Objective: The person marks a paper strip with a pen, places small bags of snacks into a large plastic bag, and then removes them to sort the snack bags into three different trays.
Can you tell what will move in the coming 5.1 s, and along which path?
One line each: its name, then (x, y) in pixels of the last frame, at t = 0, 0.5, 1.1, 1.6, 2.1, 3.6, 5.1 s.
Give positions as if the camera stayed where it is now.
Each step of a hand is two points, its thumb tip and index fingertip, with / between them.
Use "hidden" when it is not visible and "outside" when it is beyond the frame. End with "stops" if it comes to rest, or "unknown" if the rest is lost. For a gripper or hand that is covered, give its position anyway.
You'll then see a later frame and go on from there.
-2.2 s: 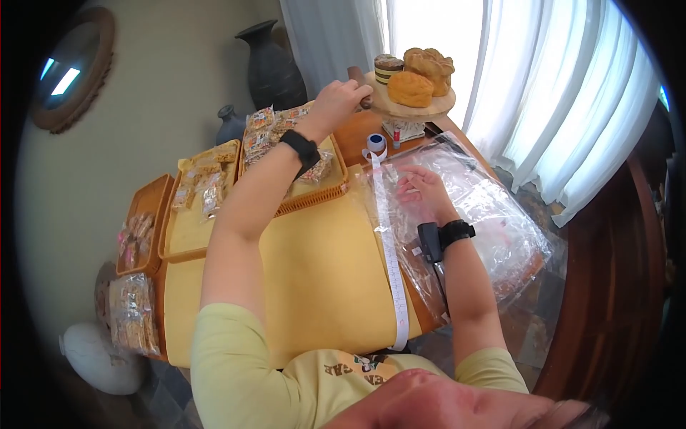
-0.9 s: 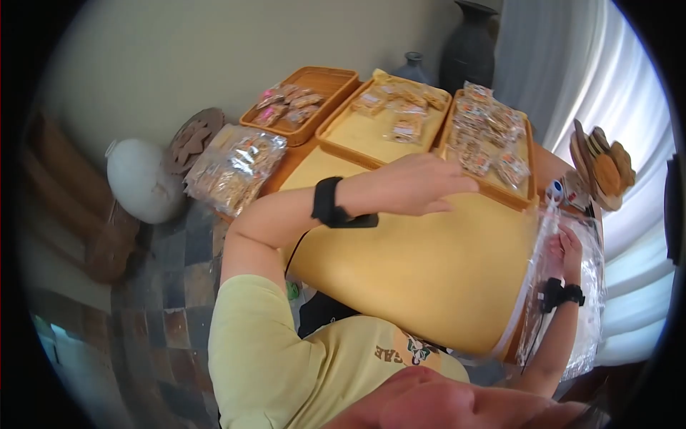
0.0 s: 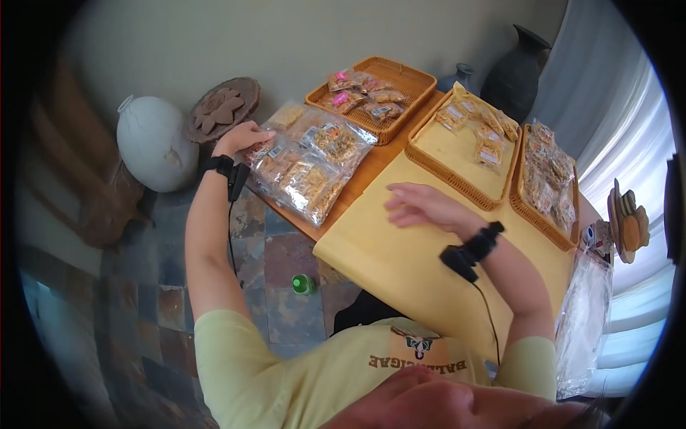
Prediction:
large clear plastic bag: (308, 161) (306, 158) (485, 232) (503, 277) (495, 284) (493, 272) (549, 208)
yellow snack packet: (286, 116) (286, 110) (468, 196) (495, 241) (496, 252) (488, 252) (546, 187)
yellow snack packet: (313, 188) (325, 193) (493, 287) (528, 317) (516, 333) (520, 317) (570, 246)
orange-label nut snack packet: (273, 159) (275, 168) (448, 262) (477, 294) (470, 299) (466, 294) (535, 223)
orange-label nut snack packet: (332, 139) (337, 139) (513, 225) (523, 271) (519, 283) (507, 269) (565, 199)
left hand: (274, 133)/(260, 139) (280, 143)/(265, 128) (458, 254)/(448, 230) (475, 221)/(474, 237) (492, 228)/(482, 234) (478, 260)/(478, 230) (524, 238)/(543, 203)
right hand: (401, 190)/(391, 190) (347, 162)/(345, 167) (531, 234)/(522, 218) (552, 273)/(552, 244) (556, 243)/(549, 244) (525, 289)/(528, 271) (567, 240)/(588, 227)

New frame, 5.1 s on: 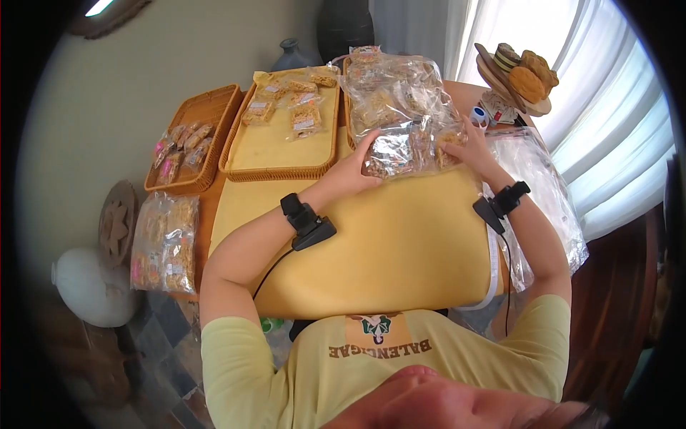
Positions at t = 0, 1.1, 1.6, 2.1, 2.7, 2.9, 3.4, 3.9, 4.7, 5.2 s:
large clear plastic bag: (405, 123) (407, 56) (437, 129) (424, 208) (444, 220) (447, 216) (434, 213) (437, 213) (437, 215) (429, 217)
pink-label snack packet: hidden hidden hidden hidden hidden (404, 90) (297, 105) (167, 146) stops
pink-label snack packet: hidden hidden hidden hidden hidden hidden hidden (406, 112) (422, 114) (201, 114)
yellow snack packet: (375, 110) hidden hidden (386, 89) stops
yellow snack packet: (450, 147) (459, 42) (495, 128) (471, 249) (491, 269) (492, 266) (482, 261) (483, 267) (482, 273) (481, 260)
orange-label nut snack packet: (390, 152) (379, 33) (398, 144) (396, 254) (426, 274) (427, 271) (415, 263) (415, 266) (416, 273) (412, 266)
left hand: (380, 179)/(379, 129) (350, 16)/(356, 10) (370, 134)/(375, 128) (367, 275)/(373, 272) (397, 112)/(405, 101) (392, 110)/(399, 102) (276, 107)/(273, 104) (174, 143)/(163, 144) (418, 123)/(417, 113) (199, 111)/(199, 112)
right hand: (448, 140)/(465, 111) (476, 31)/(465, 35) (512, 126)/(503, 97) (480, 258)/(481, 219) (499, 279)/(498, 247) (498, 276)/(499, 242) (490, 271)/(493, 239) (491, 271)/(492, 246) (491, 281)/(487, 255) (489, 265)/(494, 237)

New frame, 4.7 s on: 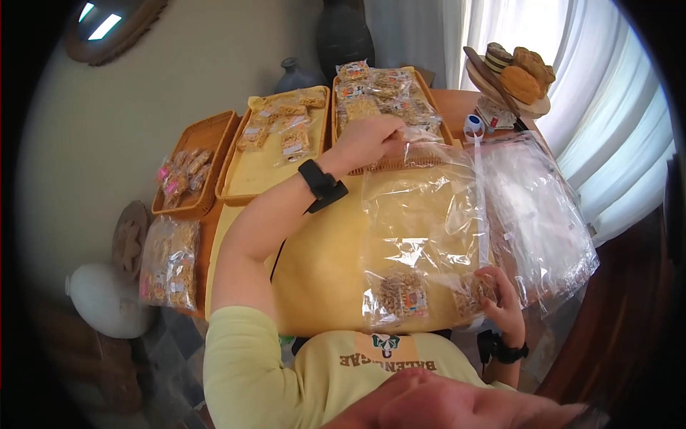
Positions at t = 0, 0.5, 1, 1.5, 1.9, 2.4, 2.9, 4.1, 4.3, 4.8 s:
pink-label snack packet: (402, 131) (197, 143) (183, 158) (183, 158) (183, 158) (183, 158) (183, 158) hidden hidden hidden
yellow snack packet: (362, 108) (362, 108) (361, 109) (360, 98) (265, 117) (257, 115) (255, 126) (257, 152) stops
yellow snack packet: (474, 295) (477, 279) (472, 282) (473, 283) (478, 281) (476, 284) (474, 286) (461, 290) stops
orange-label nut snack packet: (403, 296) (401, 287) (399, 290) (400, 290) (403, 287) (404, 288) (401, 289) (387, 291) stops
orange-label nut snack packet: hidden hidden hidden hidden hidden hidden hidden hidden (400, 108) (358, 80)
left hand: (399, 141)/(397, 130) (196, 141)/(196, 141) (361, 111)/(337, 93) (361, 100)/(347, 84) (266, 114)/(259, 105) (255, 115)/(248, 106) (253, 125)/(247, 118) (387, 116)/(414, 103) (403, 123)/(429, 111) (354, 87)/(348, 80)
right hand: (484, 303)/(480, 276) (481, 287)/(488, 256) (482, 285)/(489, 259) (483, 284)/(489, 259) (484, 283)/(489, 261) (485, 283)/(490, 261) (484, 284)/(489, 262) stops

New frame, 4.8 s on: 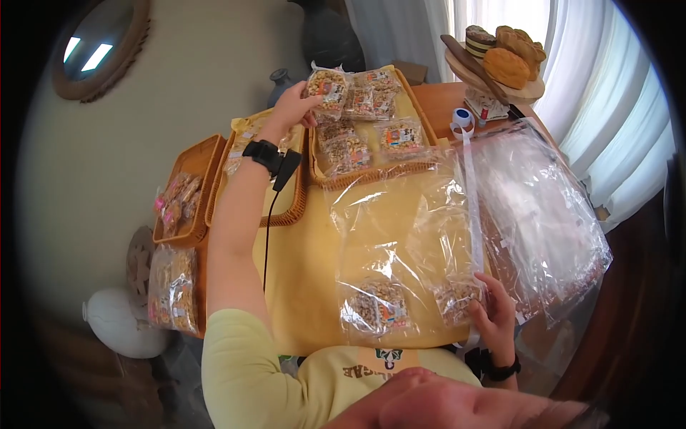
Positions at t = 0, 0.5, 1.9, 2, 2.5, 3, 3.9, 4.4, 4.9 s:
large clear plastic bag: (405, 247) (405, 246) (375, 269) (363, 271) (312, 208) (560, 193) (519, 221) (550, 225) (541, 222)
yellow snack packet: (459, 299) (462, 297) (431, 258) (422, 259) hidden hidden (361, 219) stops
orange-label nut snack packet: (379, 307) (381, 304) (382, 313) (377, 315) (302, 262) (307, 279) (366, 184) (345, 134) (344, 135)
orange-label nut snack packet: (327, 90) (325, 93) (323, 110) (323, 110) (323, 110) (323, 110) (323, 110) hidden hidden
left hand: (322, 99)/(318, 92) (315, 93)/(315, 96) (307, 289)/(309, 249) (327, 353)/(352, 338) (270, 283)/(275, 275) (272, 265)/(269, 214) (346, 161)/(341, 165) (319, 146)/(312, 125) (415, 238)/(436, 203)
right hand: (472, 303)/(478, 278) (473, 301)/(481, 274) (473, 241)/(463, 216) (455, 221)/(439, 197) (391, 30)/(368, 19) (651, 154)/(640, 126) (579, 273)/(577, 267) (635, 239)/(631, 229) (603, 242)/(605, 227)

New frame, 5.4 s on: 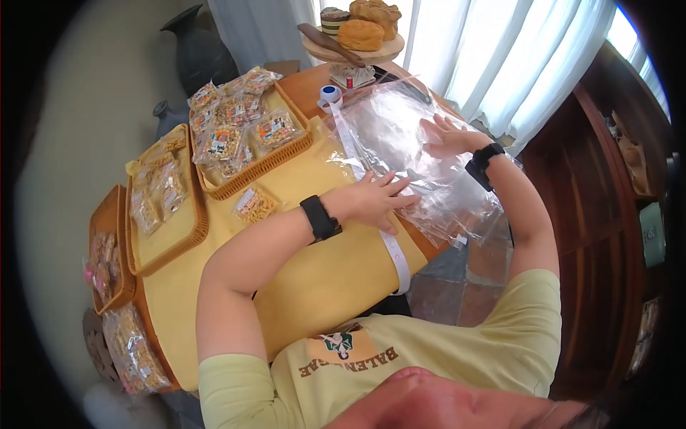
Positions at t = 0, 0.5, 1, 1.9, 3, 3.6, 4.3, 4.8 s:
large clear plastic bag: (418, 161) (409, 159) (409, 159) (409, 159) (432, 156) (427, 166) (428, 162) (426, 154)
yellow snack packet: (255, 205) (255, 205) (259, 209) (268, 224) hidden hidden hidden hidden
left hand: (389, 231)/(417, 197) (355, 209)/(365, 177) (267, 228)/(260, 188) (272, 243)/(267, 207) (368, 160)/(384, 147) (379, 219)/(396, 206) (424, 202)/(442, 169) (450, 213)/(473, 179)
right hand: (427, 149)/(425, 121) (454, 134)/(446, 97) (410, 234)/(396, 187) (418, 239)/(411, 205) (495, 157)/(491, 148) (504, 156)/(501, 154) (501, 150)/(497, 160) (505, 154)/(500, 161)

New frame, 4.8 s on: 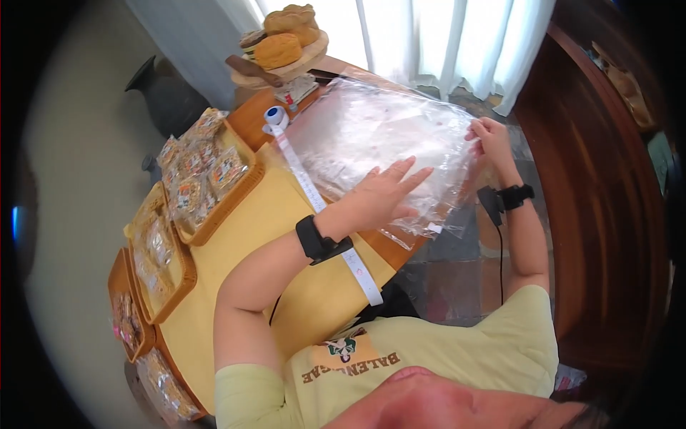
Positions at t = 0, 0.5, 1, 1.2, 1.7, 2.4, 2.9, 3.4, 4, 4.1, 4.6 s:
large clear plastic bag: (381, 150) (328, 174) stops
second large clear plastic bag: (166, 386) (166, 386) (170, 380) (174, 376) (170, 385) (212, 324) (268, 293) (212, 265) (222, 268) (224, 270) (191, 268)
pink-label snack packet: hidden hidden hidden hidden (165, 415) (195, 374) (252, 359) (175, 317) (180, 312) (182, 304) (168, 323)
orange-label nut snack packet: hidden hidden (172, 403) (176, 399) (175, 405) (204, 358) (273, 332) (192, 290) (191, 294) (196, 285) (189, 319)
yellow snack packet: hidden (155, 410) (181, 396) (183, 391) (174, 402) (170, 392) (253, 323) (134, 342) (145, 342) (159, 337) hidden
left hand: (411, 212)/(429, 168) (231, 307)/(214, 274) (149, 395)/(144, 399) (155, 394)/(147, 398) (150, 401)/(154, 405) (158, 365)/(165, 366) (223, 342)/(223, 338) (149, 318)/(155, 307) (147, 299)/(157, 285) (154, 304)/(162, 290) (113, 305)/(115, 284)
right hand: (472, 124)/(469, 133) (460, 91)/(457, 68) (228, 337)/(218, 328) (190, 382)/(189, 373) (164, 380)/(173, 377) (192, 297)/(199, 297) (288, 288)/(275, 255) (207, 213)/(194, 211) (228, 261)/(221, 209) (247, 271)/(237, 214) (184, 181)/(170, 188)

